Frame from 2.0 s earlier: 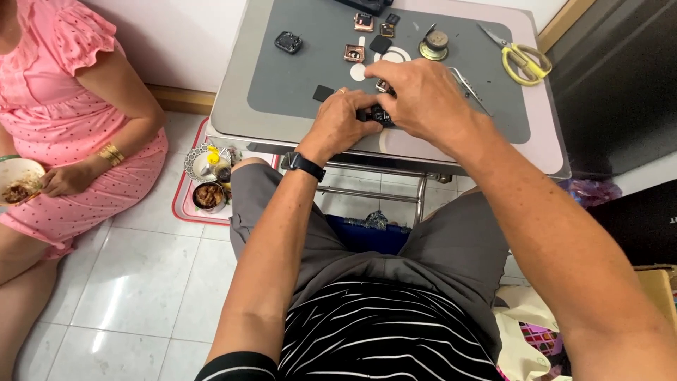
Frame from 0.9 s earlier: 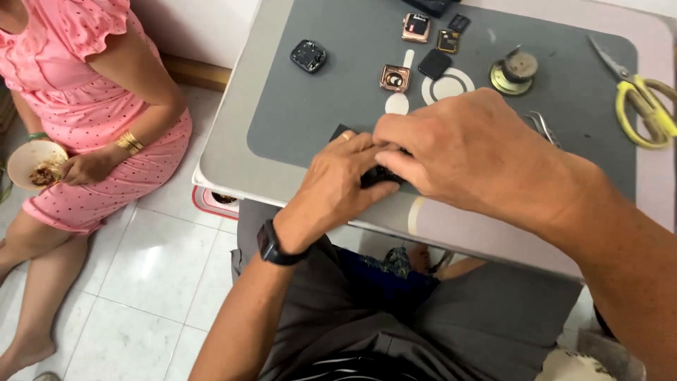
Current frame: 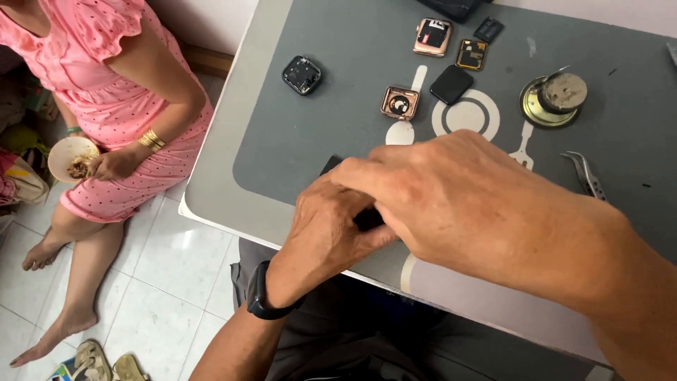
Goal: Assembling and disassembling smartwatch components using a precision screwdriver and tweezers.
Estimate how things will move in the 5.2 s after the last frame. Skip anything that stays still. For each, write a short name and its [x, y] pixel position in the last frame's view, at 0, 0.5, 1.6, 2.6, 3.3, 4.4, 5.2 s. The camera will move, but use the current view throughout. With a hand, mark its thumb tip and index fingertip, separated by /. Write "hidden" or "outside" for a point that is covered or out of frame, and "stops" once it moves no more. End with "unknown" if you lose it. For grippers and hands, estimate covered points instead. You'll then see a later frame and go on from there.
black precision screwdriver: hidden hidden hidden hidden hidden [429, 208] [416, 218]
black watch body with exposed internals: [368, 218] [380, 228] [382, 231] [378, 238] hidden [399, 218] [402, 216]
left hand: [405, 217]/[384, 207] [412, 224]/[392, 218] [406, 226]/[393, 209] [394, 225]/[378, 231] [384, 223]/[374, 228] [420, 232]/[395, 208] [418, 231]/[392, 201]
right hand: [420, 196]/[347, 195] [382, 195]/[412, 207] [432, 219]/[349, 222] [391, 198]/[384, 212] [440, 202]/[414, 214] [394, 199]/[388, 169] [421, 213]/[378, 180]

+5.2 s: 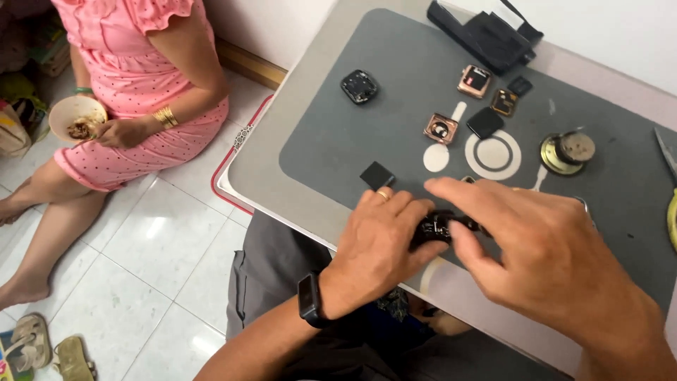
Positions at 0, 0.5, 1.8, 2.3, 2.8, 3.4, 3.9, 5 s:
black precision screwdriver: [469, 223] [534, 219] [542, 269] [549, 268] [550, 255] [548, 240] stops
black watch body with exposed internals: [434, 228] [432, 226] [385, 199] [340, 127] stops
rose-gold watch case with round opening: [441, 128] [441, 128] [441, 128] [441, 128] [441, 128] [461, 183] [532, 252] [535, 248]
thin black square display panel: [377, 176] [377, 176] [377, 176] [377, 176] [377, 176] [377, 176] [377, 176] [559, 248]
left hand: [447, 243]/[429, 212] [442, 242]/[422, 209] [396, 221]/[372, 182] [346, 142]/[332, 114] [401, 162]/[414, 141] [472, 193]/[468, 186] [528, 292]/[541, 258] [548, 262]/[559, 223]
right hand: [465, 223]/[436, 188] [521, 204]/[522, 180] [538, 276]/[542, 261] [544, 278]/[552, 257] [551, 275]/[558, 254] [601, 291]/[605, 289] [538, 262]/[542, 234] [569, 254]/[538, 222]

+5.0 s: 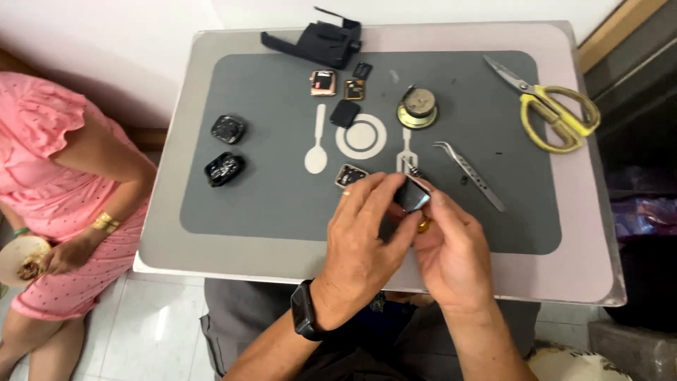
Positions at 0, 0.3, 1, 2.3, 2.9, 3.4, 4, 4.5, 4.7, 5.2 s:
rose-gold watch case with round opening: [409, 201] [415, 196] [411, 214] [419, 201] [416, 208] [413, 213] [395, 222] [372, 226] [363, 230] [329, 242]
thin black square display panel: [411, 195] [412, 198] [406, 213] [415, 203] [411, 210] [408, 214] [392, 225] [366, 230] [357, 234] [318, 226]
left hand: [411, 210]/[398, 176] [412, 211]/[409, 182] [408, 233]/[410, 194] [423, 219]/[413, 189] [415, 230]/[408, 198] [411, 236]/[405, 196] [383, 230]/[388, 198] [365, 243]/[364, 210] [359, 251]/[355, 214] [319, 257]/[317, 223]
right hand: [435, 193]/[407, 178] [434, 200]/[409, 182] [428, 201]/[402, 195] [434, 204]/[409, 182] [430, 213]/[410, 187] [429, 217]/[400, 194] [409, 222]/[395, 195] [380, 245]/[381, 203] [373, 246]/[374, 209] [333, 266]/[322, 229]

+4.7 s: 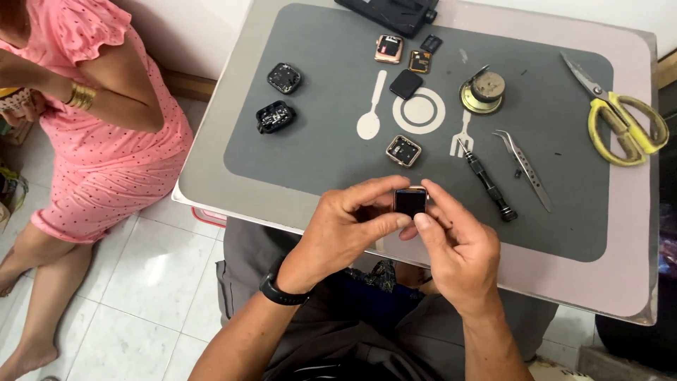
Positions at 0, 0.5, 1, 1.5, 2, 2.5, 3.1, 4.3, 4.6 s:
rose-gold watch case with round opening: [410, 202] [372, 208] [354, 185] [337, 163] stops
thin black square display panel: [409, 203] [369, 188] [333, 175] [300, 163] hidden hidden hidden [303, 155] [303, 155]
black rounded watch screen: [406, 85] [406, 85] [406, 85] [406, 85] [406, 85] [406, 85] [428, 88] [335, 142] [345, 149]
left hand: [405, 221]/[408, 184] [362, 220]/[368, 186] [329, 158]/[328, 150] [318, 153]/[302, 133] [322, 151]/[313, 150] [385, 122]/[381, 106] [417, 93]/[396, 92] [330, 136]/[349, 125] [332, 145]/[350, 120]
right hand: [420, 219]/[426, 184] [374, 232]/[367, 195] [336, 172]/[324, 161] [357, 175]/[359, 155] [437, 193]/[434, 176] [441, 196]/[435, 182] [442, 202]/[437, 185] [397, 183]/[430, 147] [391, 171]/[404, 152]

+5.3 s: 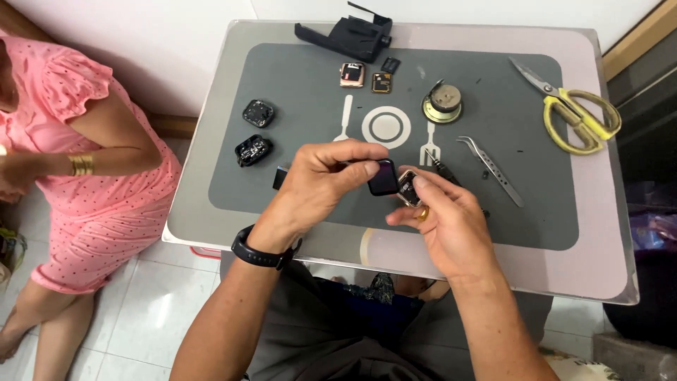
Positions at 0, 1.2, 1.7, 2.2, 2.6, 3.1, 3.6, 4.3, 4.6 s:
pale gold watch case with dark internals: [409, 187] [421, 179] [426, 188] [429, 189] [426, 190] [427, 193] [427, 196] [419, 198] [421, 197]
black rounded watch screen: [383, 178] [419, 178] [422, 189] [421, 189] [417, 191] [415, 194] [418, 197] [339, 140] [339, 140]
watch screen with orange-trimmed back: [382, 83] [382, 83] [382, 83] [382, 83] [382, 83] [382, 83] [382, 83] [382, 83] [390, 101]
left hand: [376, 167]/[385, 149] [430, 196]/[432, 166] [434, 205]/[438, 175] [434, 203]/[439, 179] [428, 209]/[432, 171] [428, 211]/[429, 176] [434, 217]/[435, 179] [366, 93]/[364, 93] [374, 90]/[370, 92]
right hand: [419, 181]/[403, 167] [440, 179]/[419, 162] [444, 187]/[425, 162] [444, 188]/[422, 156] [436, 200]/[423, 170] [443, 194]/[421, 171] [441, 197]/[418, 175] stops

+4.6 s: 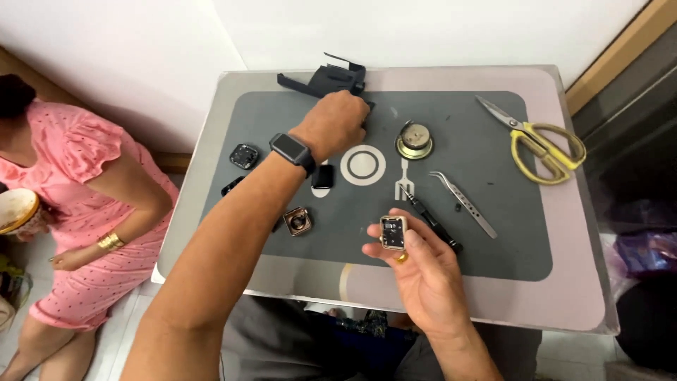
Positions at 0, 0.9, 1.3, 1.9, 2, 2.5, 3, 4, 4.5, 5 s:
pale gold watch case with dark internals: [392, 232] [398, 234] [396, 230] [395, 234] [397, 235] [396, 238] [391, 233] [344, 219] [369, 181] hidden
watch screen with orange-trimmed back: [364, 141] [395, 235] [392, 236] [387, 236] [390, 238] [390, 240] [377, 242] [196, 265] [251, 258] hidden
left hand: [353, 128]/[350, 130] [394, 229]/[409, 217] [392, 258]/[397, 230] [389, 252]/[384, 222] [389, 250]/[388, 225] [393, 253]/[395, 221] [368, 252]/[362, 227] [216, 274]/[187, 251] [263, 270]/[243, 240] [352, 251]/[349, 229]
right hand: [410, 233]/[391, 215] [416, 229]/[395, 229] [412, 231]/[392, 209] [413, 237]/[390, 217] [412, 237]/[387, 217] [408, 238]/[383, 217] [398, 238]/[387, 220] [318, 223]/[324, 199] [365, 189]/[369, 181] [337, 206]/[326, 202]

